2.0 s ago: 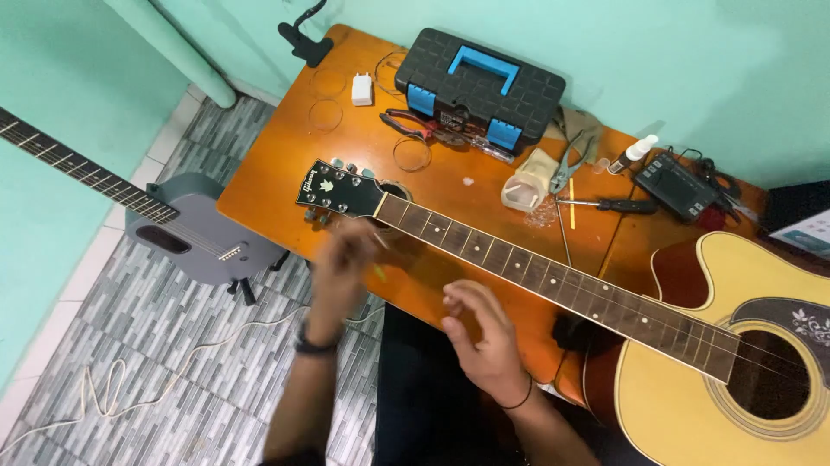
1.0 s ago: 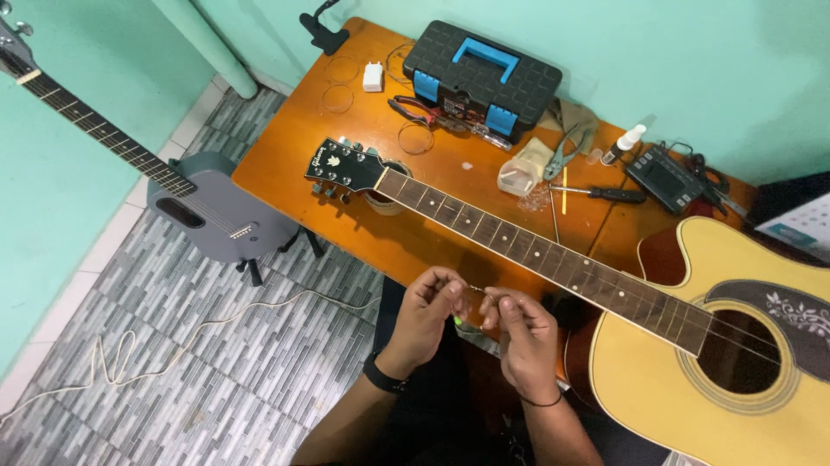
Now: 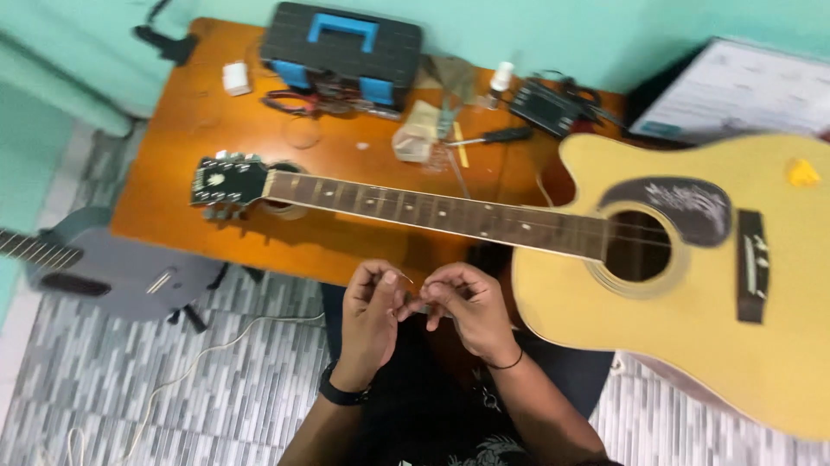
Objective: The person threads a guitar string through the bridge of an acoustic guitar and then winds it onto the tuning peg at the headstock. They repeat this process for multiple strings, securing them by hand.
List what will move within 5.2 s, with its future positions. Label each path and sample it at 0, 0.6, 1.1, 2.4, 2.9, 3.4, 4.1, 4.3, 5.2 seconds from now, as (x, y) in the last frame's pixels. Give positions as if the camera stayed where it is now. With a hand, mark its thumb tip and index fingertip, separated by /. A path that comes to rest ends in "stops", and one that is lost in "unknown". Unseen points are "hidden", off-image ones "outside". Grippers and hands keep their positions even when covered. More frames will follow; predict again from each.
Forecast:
coiled guitar string with green tag: (410, 293) (540, 311) (565, 323) (542, 338) (528, 361) (543, 410) (522, 412) (517, 398) (501, 379)
left hand: (393, 273)/(399, 274) (520, 293)/(527, 291) (550, 346)/(554, 300) (541, 358)/(539, 328) (520, 370)/(520, 353) (527, 418)/(533, 409) (504, 390)/(506, 380) (503, 386)/(512, 368) (486, 361)/(495, 361)
right hand: (430, 284)/(428, 277) (583, 300)/(567, 295) (599, 323)/(605, 323) (565, 327)/(551, 320) (548, 361)/(539, 348) (561, 403)/(560, 389) (617, 417)/(543, 406) (534, 426)/(528, 385) (510, 392)/(513, 361)

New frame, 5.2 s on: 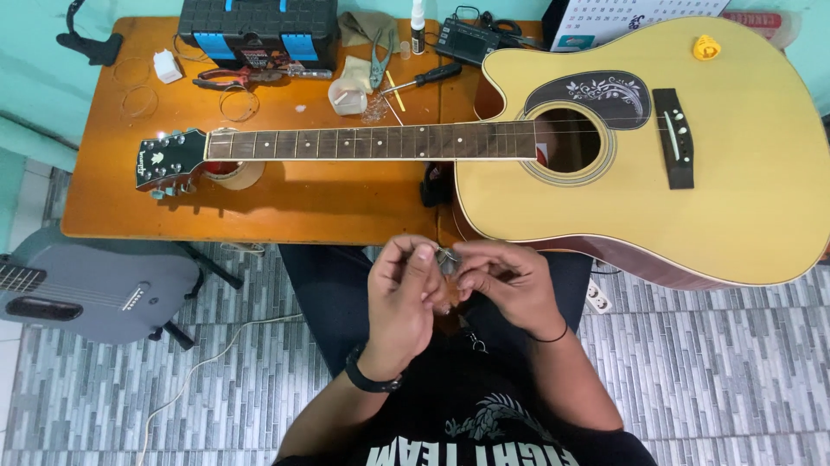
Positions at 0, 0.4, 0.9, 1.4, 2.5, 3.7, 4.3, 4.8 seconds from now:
left hand: (428, 247)/(437, 248) (431, 246)/(439, 247) (429, 256)/(439, 256) (427, 256)/(435, 254) (457, 261)/(463, 257) (440, 252)/(449, 254) (456, 265)/(464, 272) (458, 262)/(463, 269)
right hand: (461, 281)/(457, 249) (454, 293)/(453, 274) (449, 314)/(449, 309) (453, 274)/(454, 271) (478, 269)/(468, 273) (463, 292)/(464, 281) (467, 276)/(457, 279) (470, 250)/(466, 249)

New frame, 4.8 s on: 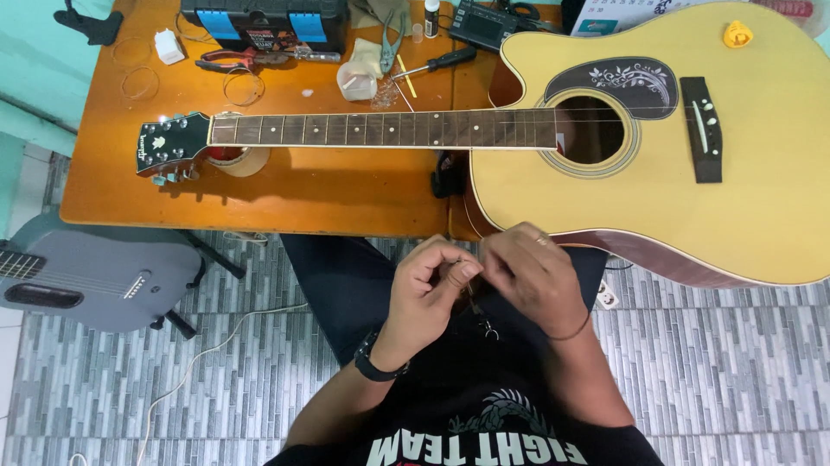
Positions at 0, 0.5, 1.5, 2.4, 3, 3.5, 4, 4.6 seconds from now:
coiled guitar string with green tag: (476, 272) (467, 257) (466, 259) (462, 255) (470, 255) (487, 252) (484, 278) (492, 270)
left hand: (475, 260)/(479, 267) (452, 246)/(462, 245) (456, 247)/(469, 247) (444, 241)/(458, 250) (454, 254)/(477, 243) (459, 264)/(453, 236) (445, 268)/(450, 264) (475, 277)/(479, 274)
right hand: (485, 247)/(480, 246) (527, 270)/(523, 252) (462, 270)/(461, 266) (474, 256)/(467, 250) (475, 259)/(476, 262) (519, 247)/(516, 265) (526, 277)/(523, 295) (508, 256)/(512, 284)

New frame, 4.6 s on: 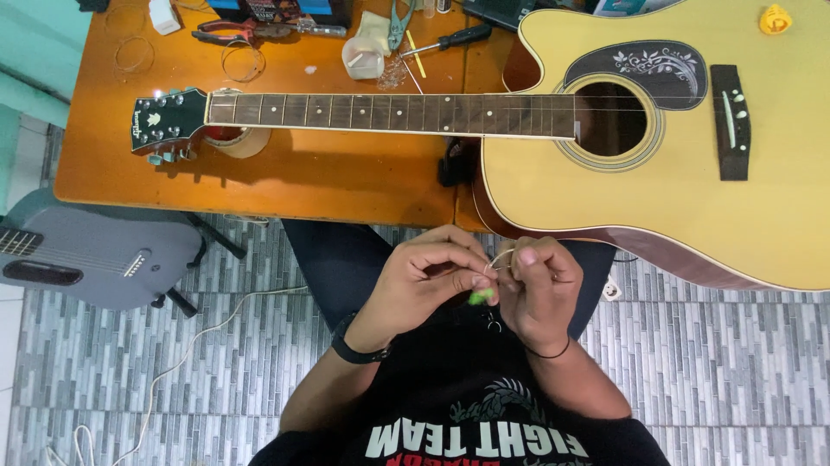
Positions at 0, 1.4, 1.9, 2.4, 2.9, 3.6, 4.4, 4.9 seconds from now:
coiled guitar string with green tag: (503, 265) (493, 268) (500, 273) (478, 262) (492, 253) (457, 257) (456, 256) (470, 260)
left hand: (486, 273)/(490, 271) (479, 293)/(480, 281) (471, 293)/(476, 296) (469, 272)/(473, 270) (466, 263)/(468, 245) (441, 229)/(441, 226) (435, 242)/(441, 241) (459, 254)/(469, 255)
right hand: (520, 251)/(523, 280) (524, 260)/(520, 284) (531, 265)/(524, 287) (474, 268)/(475, 254) (489, 244)/(485, 249) (476, 276)/(480, 278) (450, 266)/(449, 261) (458, 241)/(449, 235)

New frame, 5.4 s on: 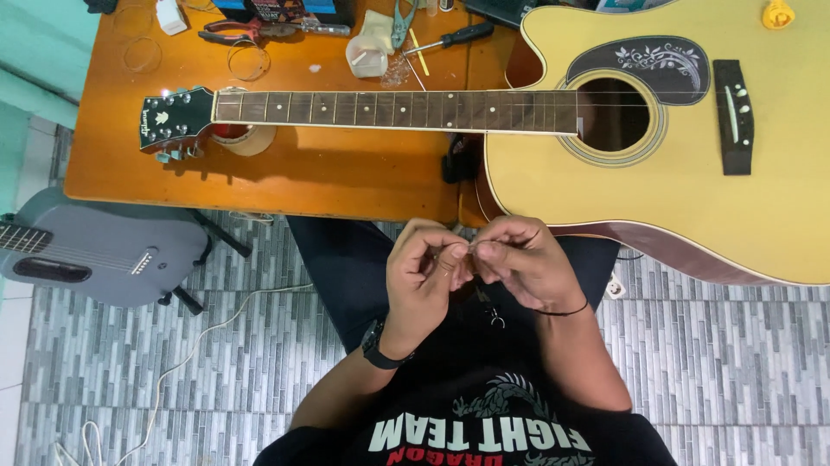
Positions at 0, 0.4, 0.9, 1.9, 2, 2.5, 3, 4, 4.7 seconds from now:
coiled guitar string with green tag: (472, 252) (469, 263) (471, 255) (465, 251) (466, 248) (463, 247) (467, 251) (458, 258) (451, 261)
left hand: (458, 241)/(464, 244) (456, 242)/(460, 246) (450, 235)/(459, 226) (457, 242)/(456, 225) (460, 241)/(462, 226) (451, 230)/(456, 224) (456, 234)/(467, 219) (454, 250)/(459, 235) (441, 245)/(446, 232)
right hand: (474, 249)/(470, 247) (564, 209)/(562, 198) (538, 288)/(501, 240) (473, 247)/(474, 235) (474, 244)/(475, 230) (475, 230)/(475, 219) (477, 235)/(473, 224) (474, 252)/(473, 244) (466, 259)/(463, 242)

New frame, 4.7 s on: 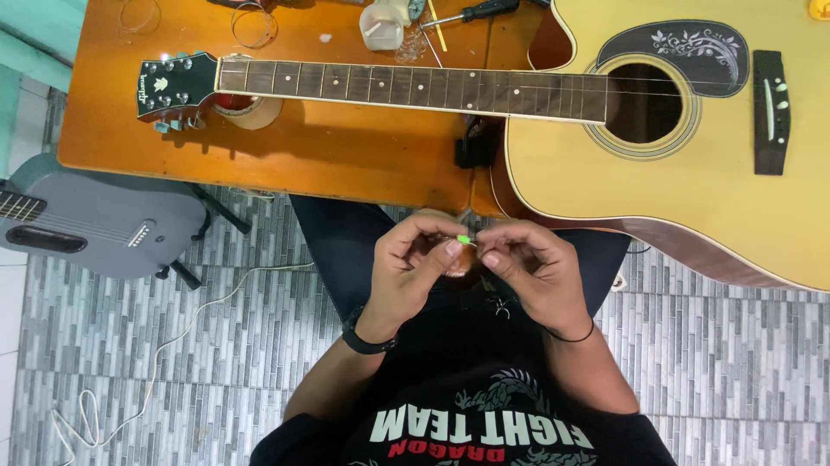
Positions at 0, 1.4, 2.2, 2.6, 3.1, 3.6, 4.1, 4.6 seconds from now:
coiled guitar string with green tag: (467, 255) (469, 266) (469, 268) (479, 261) (482, 251) (468, 242) (461, 229) (459, 220)
left hand: (458, 238)/(463, 225) (447, 245)/(461, 243) (458, 257)/(465, 256) (469, 264)/(469, 248) (434, 247)/(464, 239) (431, 228)/(442, 215) (420, 216)/(429, 202) (427, 246)/(424, 203)
right hand: (481, 254)/(480, 236) (480, 261)/(479, 246) (477, 278)/(490, 266) (481, 255)/(489, 247) (502, 236)/(502, 234) (512, 226)/(506, 218) (494, 232)/(471, 241) (552, 211)/(509, 215)

